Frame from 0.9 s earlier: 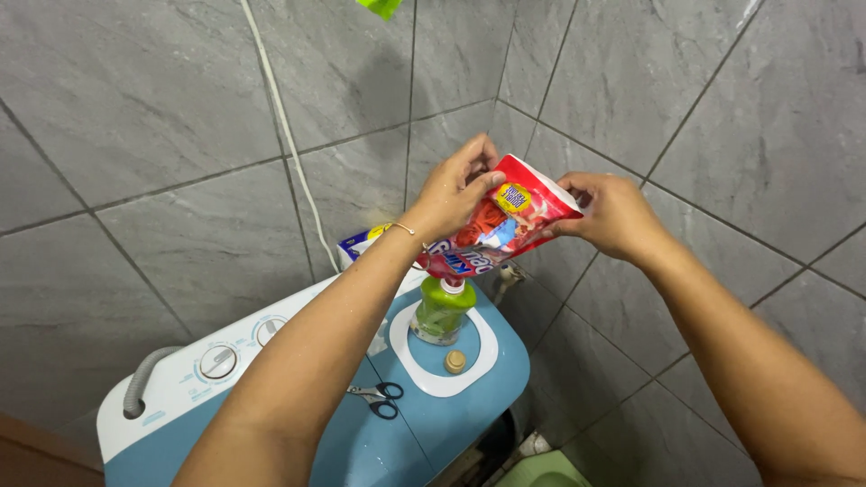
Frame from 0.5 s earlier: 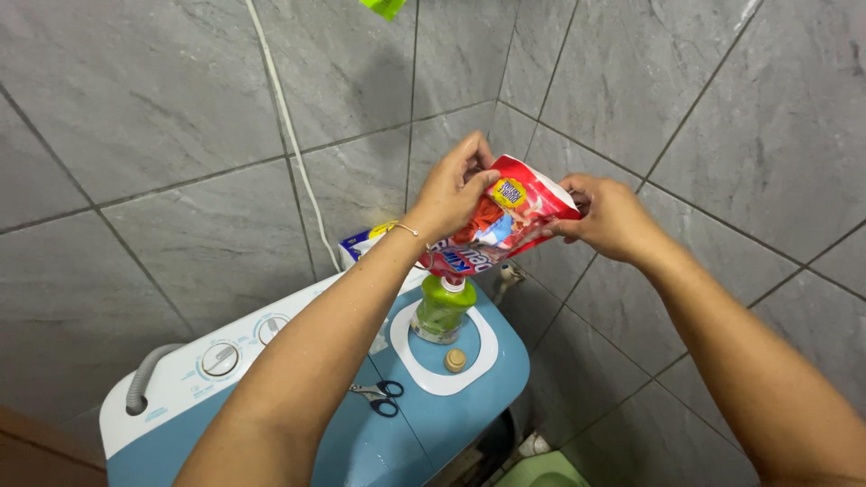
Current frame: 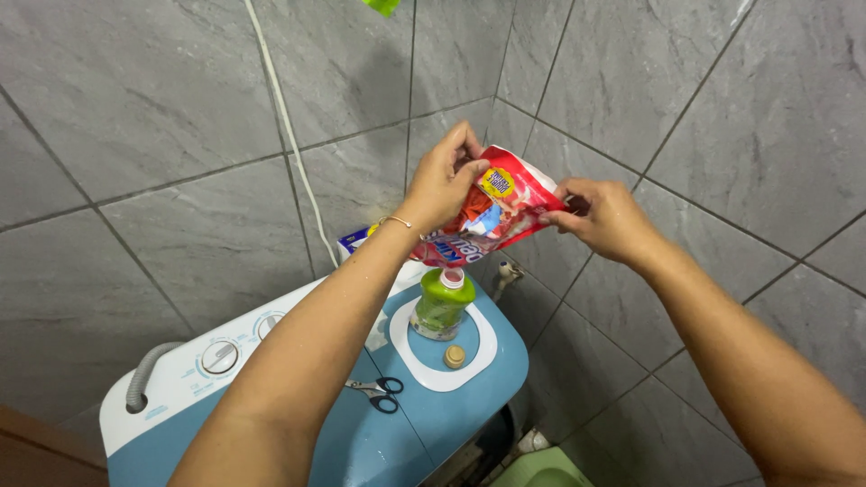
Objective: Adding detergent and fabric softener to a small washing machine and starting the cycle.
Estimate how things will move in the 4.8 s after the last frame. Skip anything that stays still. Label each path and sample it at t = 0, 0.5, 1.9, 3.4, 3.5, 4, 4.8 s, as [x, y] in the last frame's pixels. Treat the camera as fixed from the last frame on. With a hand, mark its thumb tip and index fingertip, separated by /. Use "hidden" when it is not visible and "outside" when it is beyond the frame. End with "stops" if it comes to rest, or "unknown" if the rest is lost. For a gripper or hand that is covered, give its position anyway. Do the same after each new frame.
red fabric softener refill pouch: [487, 216] [489, 218] [490, 223] [484, 220] [487, 218] [360, 263] [260, 371]
gold bottle cap: [455, 356] [455, 356] [455, 356] [455, 356] [455, 356] [483, 347] [512, 338]
left hand: [488, 165]/[478, 158] [491, 168]/[481, 160] [458, 253]/[451, 242] [419, 242]/[416, 226] [419, 235]/[417, 219] [324, 204]/[332, 179] [394, 323]/[396, 300]
right hand: [543, 220]/[553, 211] [546, 219]/[559, 218] [531, 226]/[534, 209] [536, 230]/[541, 218] [539, 230]/[541, 215] [442, 325]/[433, 308] [512, 344]/[514, 337]

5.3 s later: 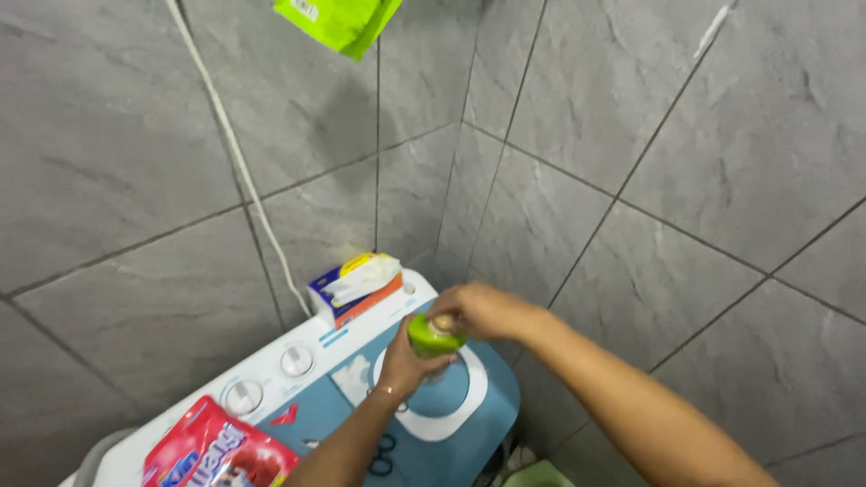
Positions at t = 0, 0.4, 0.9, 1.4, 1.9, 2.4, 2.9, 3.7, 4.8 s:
green plastic bottle: [430, 345] [440, 333] hidden outside outside outside outside stops
gold bottle cap: [442, 323] [437, 294] outside hidden outside outside outside outside hidden
left hand: [456, 360]/[427, 318] [449, 336]/[420, 300] [536, 32]/outside outside outside outside outside outside outside
right hand: [448, 326]/[430, 312] [422, 298]/[430, 280] [479, 123]/[522, 31] outside outside outside outside outside outside

